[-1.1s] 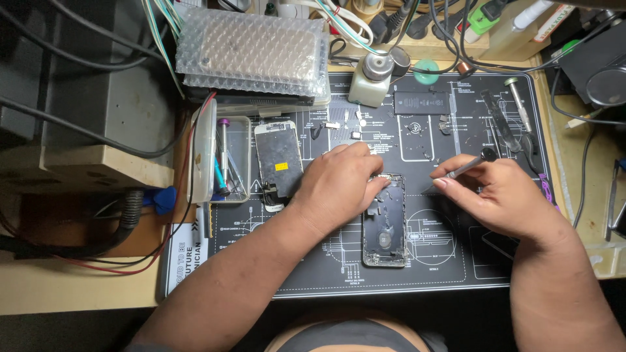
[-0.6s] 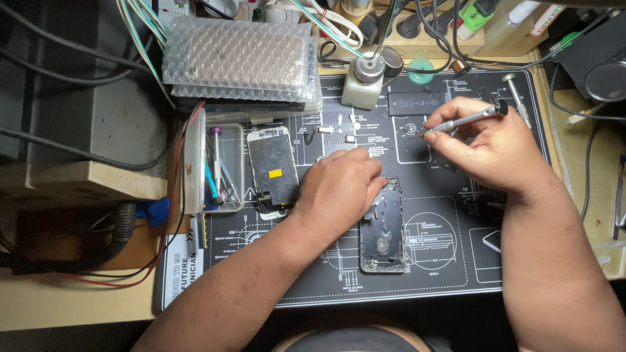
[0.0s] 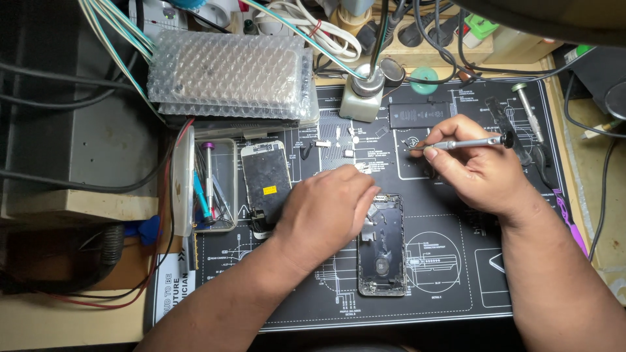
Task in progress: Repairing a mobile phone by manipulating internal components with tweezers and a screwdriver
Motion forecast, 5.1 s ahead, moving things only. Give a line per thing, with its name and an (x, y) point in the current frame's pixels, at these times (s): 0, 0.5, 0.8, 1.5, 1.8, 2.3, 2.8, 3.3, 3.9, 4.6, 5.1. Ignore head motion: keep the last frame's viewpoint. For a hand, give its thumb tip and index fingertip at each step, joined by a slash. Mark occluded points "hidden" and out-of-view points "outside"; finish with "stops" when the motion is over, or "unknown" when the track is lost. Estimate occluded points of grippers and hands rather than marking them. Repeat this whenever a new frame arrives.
silver precision screwdriver with black cap: (468, 144) (477, 142) (480, 138) (491, 136) (494, 133) (485, 138) (479, 144) (445, 159) (463, 150) (471, 153) (479, 153)
small narrow phone logic board: (360, 168) (359, 170) (358, 168) (356, 169) (355, 172) (352, 172) (353, 177) (351, 178) stops
left hand: (376, 190)/(367, 194) (350, 184)/(353, 175) (344, 168)/(344, 153) (344, 188)/(342, 170) (341, 180)/(338, 172) (337, 178)/(335, 172) (339, 183)/(338, 174) (341, 182)/(337, 173) (340, 182)/(333, 180) (320, 156)/(326, 142) (316, 156)/(325, 144)
right hand: (430, 151)/(429, 146) (439, 149)/(439, 142) (441, 144)/(441, 137) (451, 144)/(451, 141) (456, 144)/(458, 144) (453, 156)/(453, 155) (441, 155)/(441, 152) (413, 166)/(410, 156) (428, 153)/(428, 146) (435, 162)/(433, 156) (445, 165)/(442, 161)

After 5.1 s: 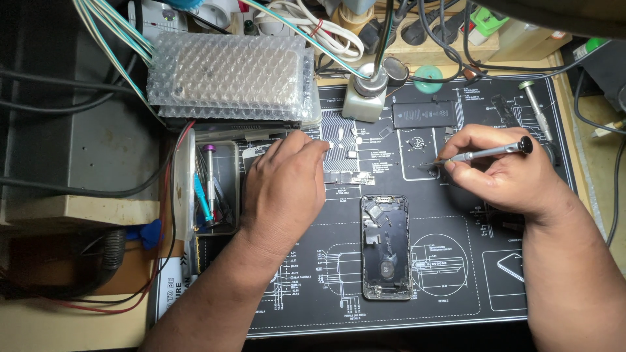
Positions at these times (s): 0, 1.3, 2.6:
left hand: (319, 157)/(327, 145) (338, 178)/(331, 177) (338, 178)/(331, 177)

